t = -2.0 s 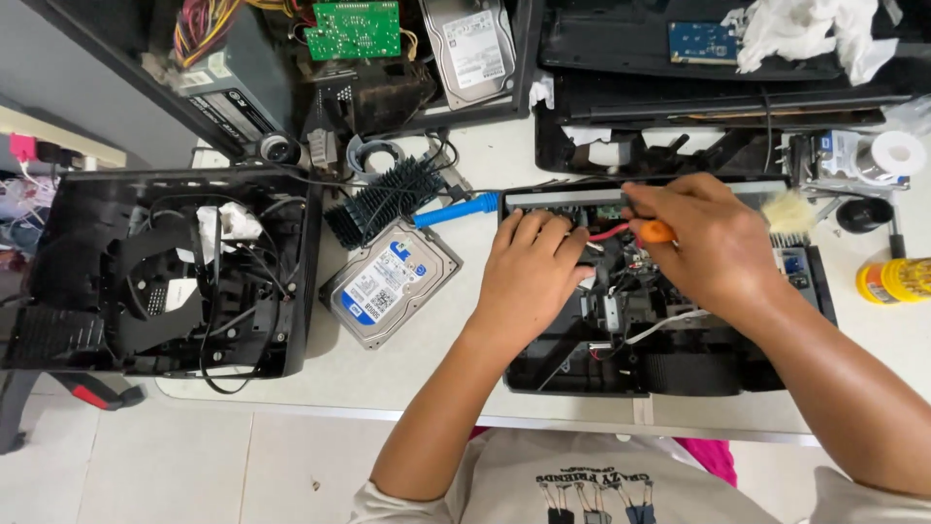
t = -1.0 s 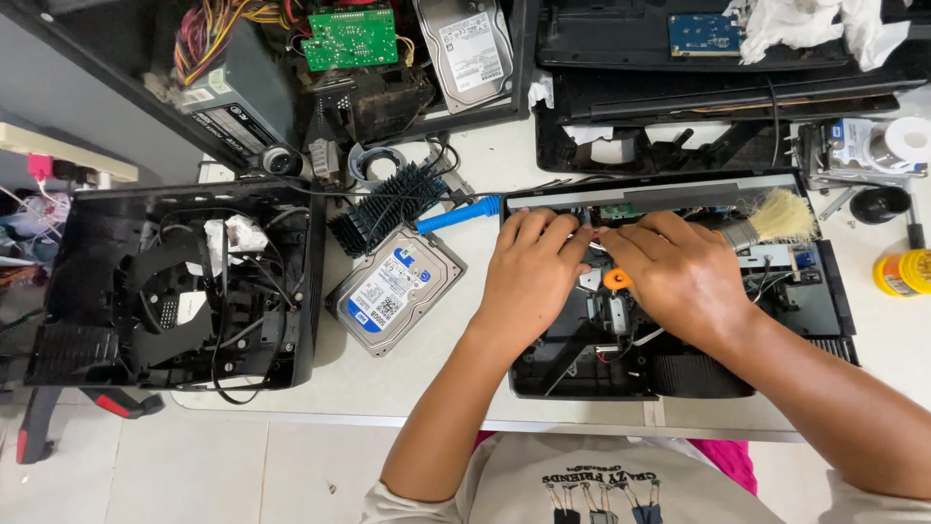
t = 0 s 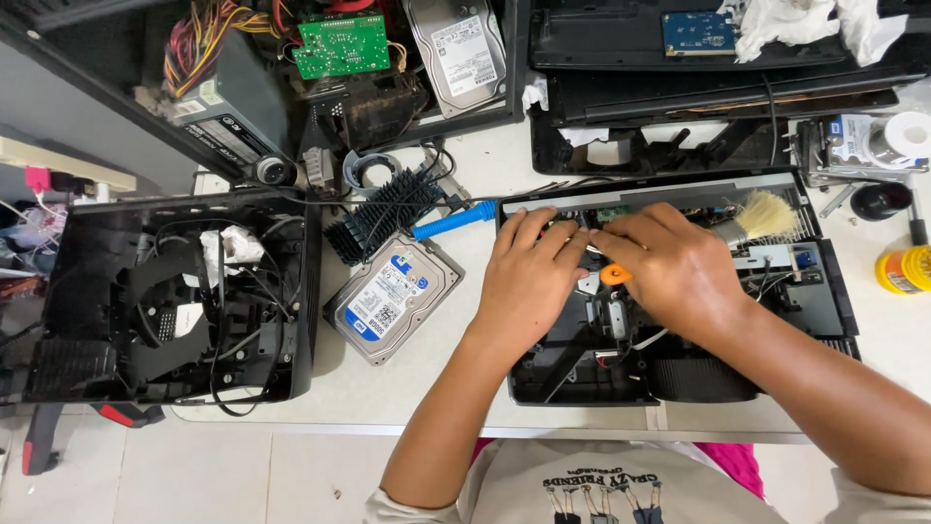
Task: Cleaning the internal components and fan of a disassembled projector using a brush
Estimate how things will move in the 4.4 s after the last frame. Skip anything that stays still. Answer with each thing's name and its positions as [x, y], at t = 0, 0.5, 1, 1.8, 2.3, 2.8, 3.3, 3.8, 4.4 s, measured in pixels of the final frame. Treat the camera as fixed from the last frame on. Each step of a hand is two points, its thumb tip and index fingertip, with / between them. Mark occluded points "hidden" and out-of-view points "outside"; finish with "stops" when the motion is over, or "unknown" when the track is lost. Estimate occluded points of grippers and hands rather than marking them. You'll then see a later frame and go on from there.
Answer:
orange-handled paintbrush: [701, 242] [704, 193] [687, 183] [661, 167] [913, 191] [878, 240] [878, 247] [884, 226] [798, 174]
left hand: [587, 268]/[583, 235] [589, 271]/[586, 237] [589, 273]/[584, 238] [590, 273]/[584, 240] [600, 273]/[585, 223] [616, 240]/[614, 204] [660, 254]/[654, 232] [674, 263]/[663, 256] [684, 218]/[675, 210]
right hand: [625, 253]/[605, 243] [616, 224]/[606, 203] [606, 214]/[591, 194] [586, 216]/[590, 187] [778, 206]/[767, 183] [776, 228]/[768, 221] [778, 230]/[775, 215] [760, 223]/[761, 199] [715, 232]/[708, 224]

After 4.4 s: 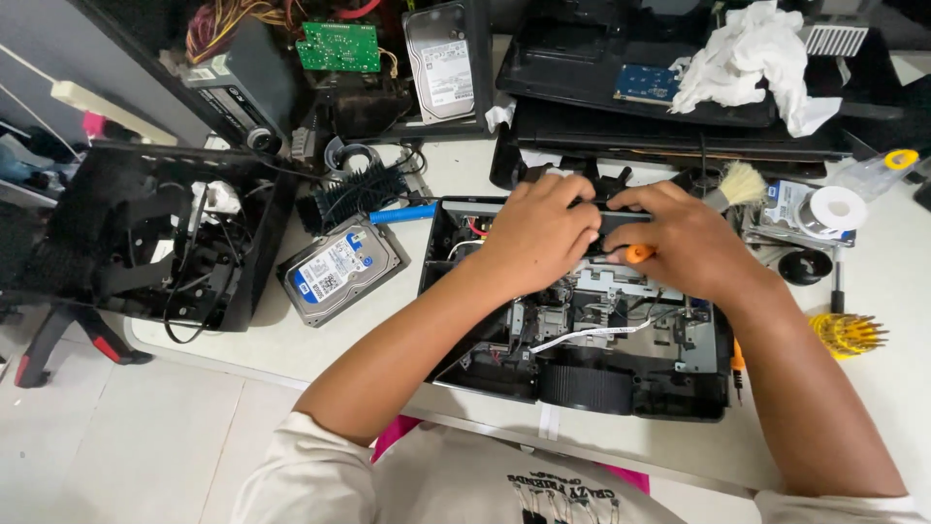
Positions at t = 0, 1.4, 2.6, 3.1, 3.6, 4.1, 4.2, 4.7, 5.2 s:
orange-handled paintbrush: [695, 215] [677, 196] [793, 248] [687, 291] [680, 244] [585, 249] [549, 251] [521, 273] [462, 242]
left hand: [591, 238]/[587, 230] [587, 224]/[597, 203] [596, 215]/[593, 216] [594, 205]/[583, 222] [554, 221]/[578, 191] [549, 212]/[544, 216] [528, 201]/[541, 202] [456, 208]/[472, 193] [419, 218]/[456, 188]
right hand: [622, 258]/[615, 249] [601, 254]/[625, 255] [911, 282]/[823, 214] [651, 301]/[684, 309] [658, 271]/[682, 258] [577, 288]/[587, 263] [551, 284]/[557, 262] [528, 319]/[532, 286] [455, 266]/[454, 245]

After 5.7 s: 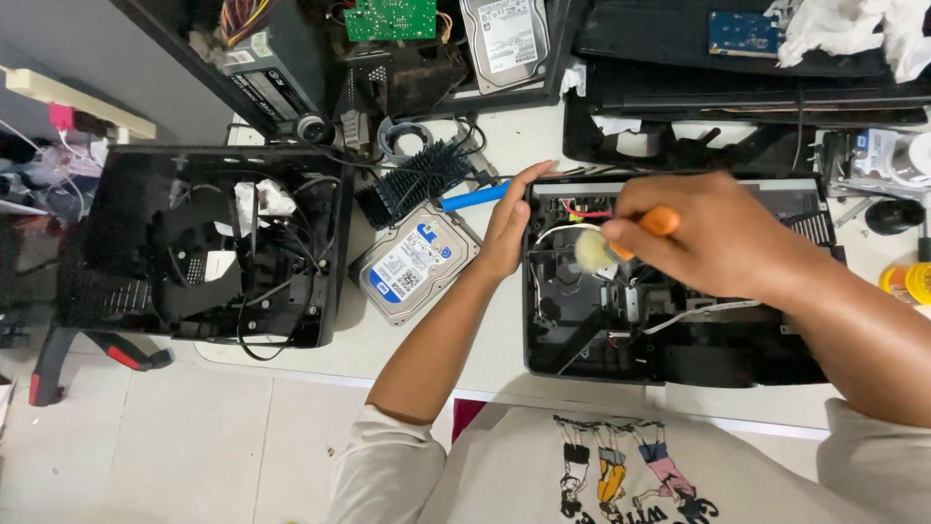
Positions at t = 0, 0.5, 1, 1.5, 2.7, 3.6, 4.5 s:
orange-handled paintbrush: [628, 237] [679, 231] [596, 325] [603, 314] [846, 249] [918, 299] [855, 258]
right hand: [620, 223]/[626, 234] [661, 256]/[672, 244] [603, 378]/[595, 347] [602, 363]/[608, 333] [870, 264]/[856, 241] outside [856, 279]/outside

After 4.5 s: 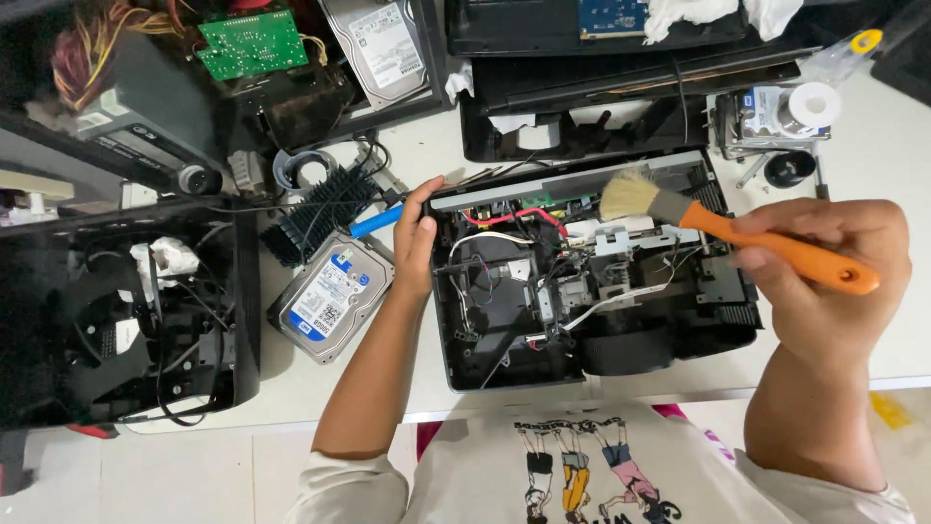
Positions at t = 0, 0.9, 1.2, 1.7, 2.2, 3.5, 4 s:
orange-handled paintbrush: [735, 233] [766, 213] [723, 212] [832, 296] [729, 300] [764, 304] [873, 272]
right hand: [738, 253]/[807, 228] [770, 197]/[792, 191] [780, 182]/[811, 137] [886, 262]/[924, 237] [719, 308]/[740, 297] [752, 297]/[793, 289] [758, 333]/[753, 297]

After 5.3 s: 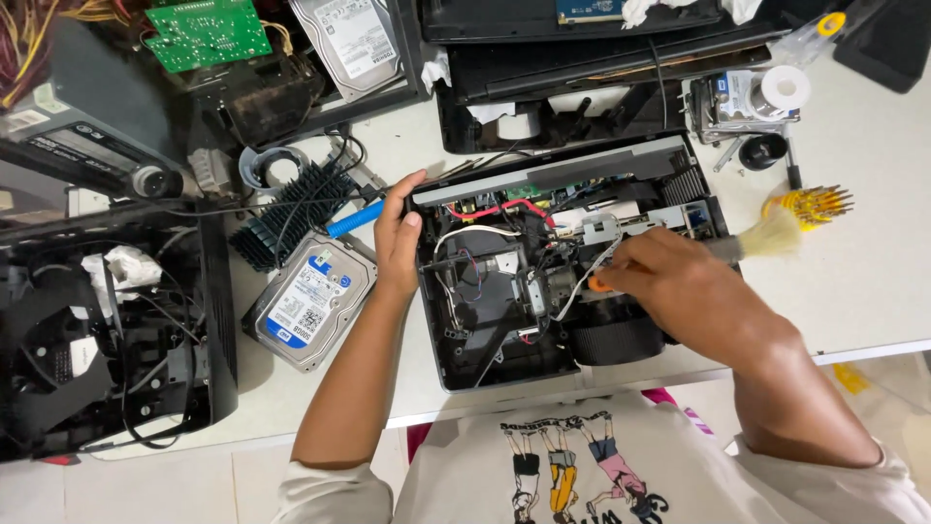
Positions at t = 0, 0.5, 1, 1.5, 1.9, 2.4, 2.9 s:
orange-handled paintbrush: [701, 256] [762, 255] [729, 253] [713, 266] [702, 260] [711, 257] [748, 246]
right hand: [633, 284]/[601, 275] [668, 278]/[645, 265] [651, 275]/[624, 271] [640, 285]/[610, 277] [626, 281]/[600, 277] [635, 276]/[610, 272] [662, 257]/[641, 244]

